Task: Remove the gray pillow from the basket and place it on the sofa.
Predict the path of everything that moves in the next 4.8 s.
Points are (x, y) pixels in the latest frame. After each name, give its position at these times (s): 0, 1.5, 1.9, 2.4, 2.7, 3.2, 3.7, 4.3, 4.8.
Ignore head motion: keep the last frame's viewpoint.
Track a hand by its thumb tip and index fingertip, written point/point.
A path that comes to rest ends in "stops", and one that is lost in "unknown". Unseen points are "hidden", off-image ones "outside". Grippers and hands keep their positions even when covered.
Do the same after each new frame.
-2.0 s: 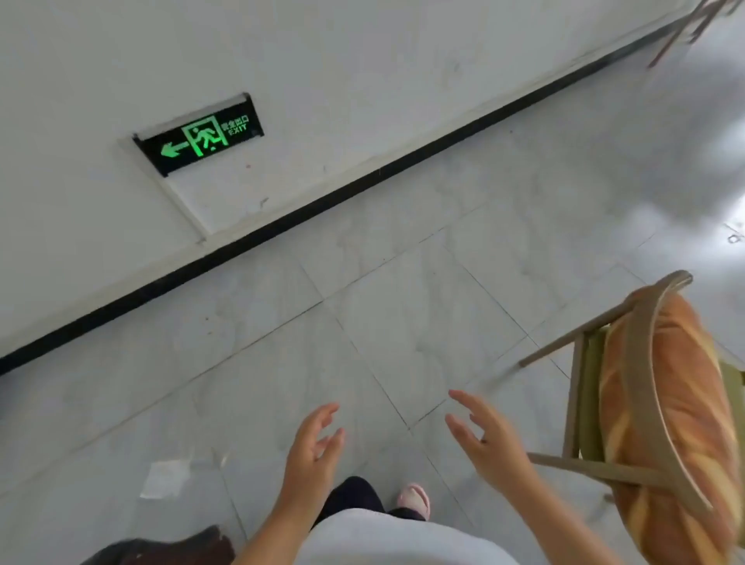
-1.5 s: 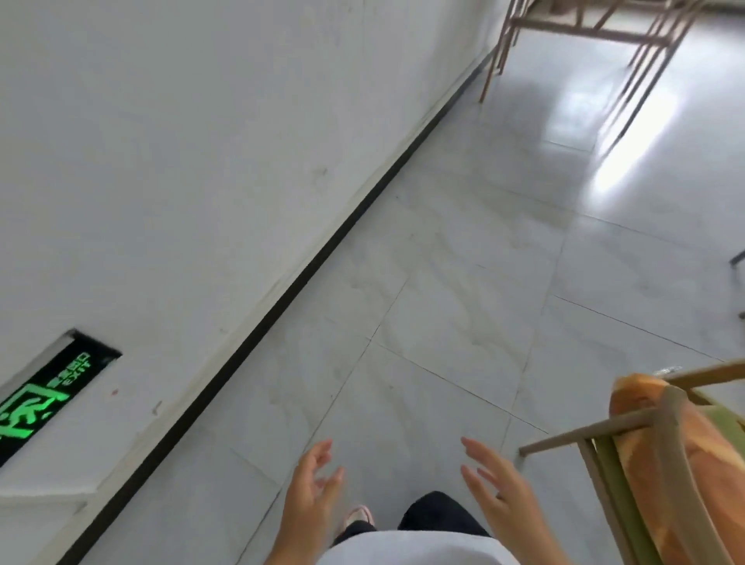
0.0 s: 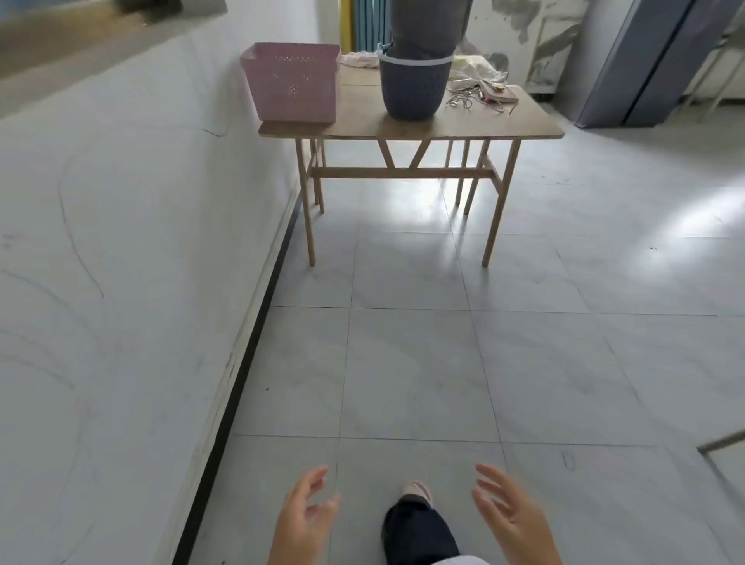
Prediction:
gray pillow with a wavy-patterned side: (426, 28) (426, 28) (427, 31) (433, 7) outside outside outside outside (443, 64)
left hand: (341, 508)/(337, 468) (403, 62)/(401, 52) (415, 18)/(394, 8) outside outside outside outside outside (443, 23)/(434, 56)
right hand: (458, 498)/(467, 475) (453, 50)/(453, 43) (441, 15)/(460, 15) outside outside outside outside outside (443, 18)/outside

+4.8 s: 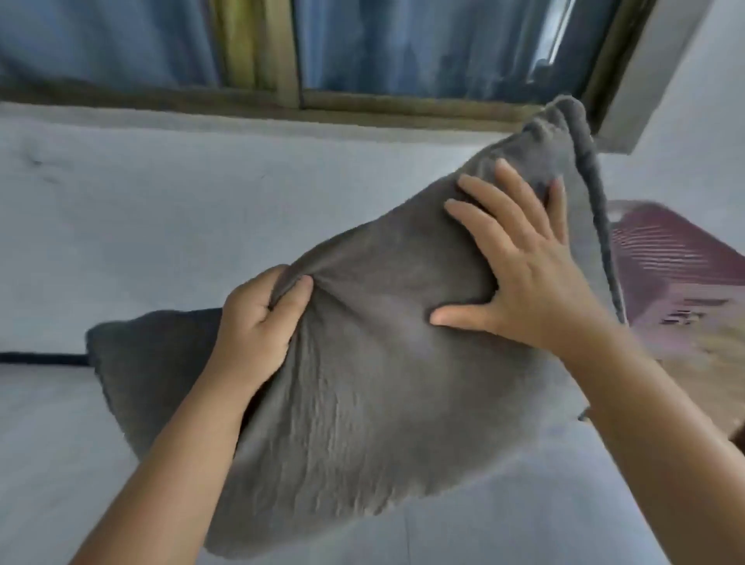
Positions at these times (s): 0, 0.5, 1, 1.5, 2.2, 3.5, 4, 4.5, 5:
gray pillow with a wavy-patterned side: (372, 367) outside outside outside outside hidden hidden hidden hidden
left hand: (315, 282)/(304, 315) outside outside outside outside unknown
right hand: (422, 299)/(444, 203) outside/(32, 457) outside outside outside unknown

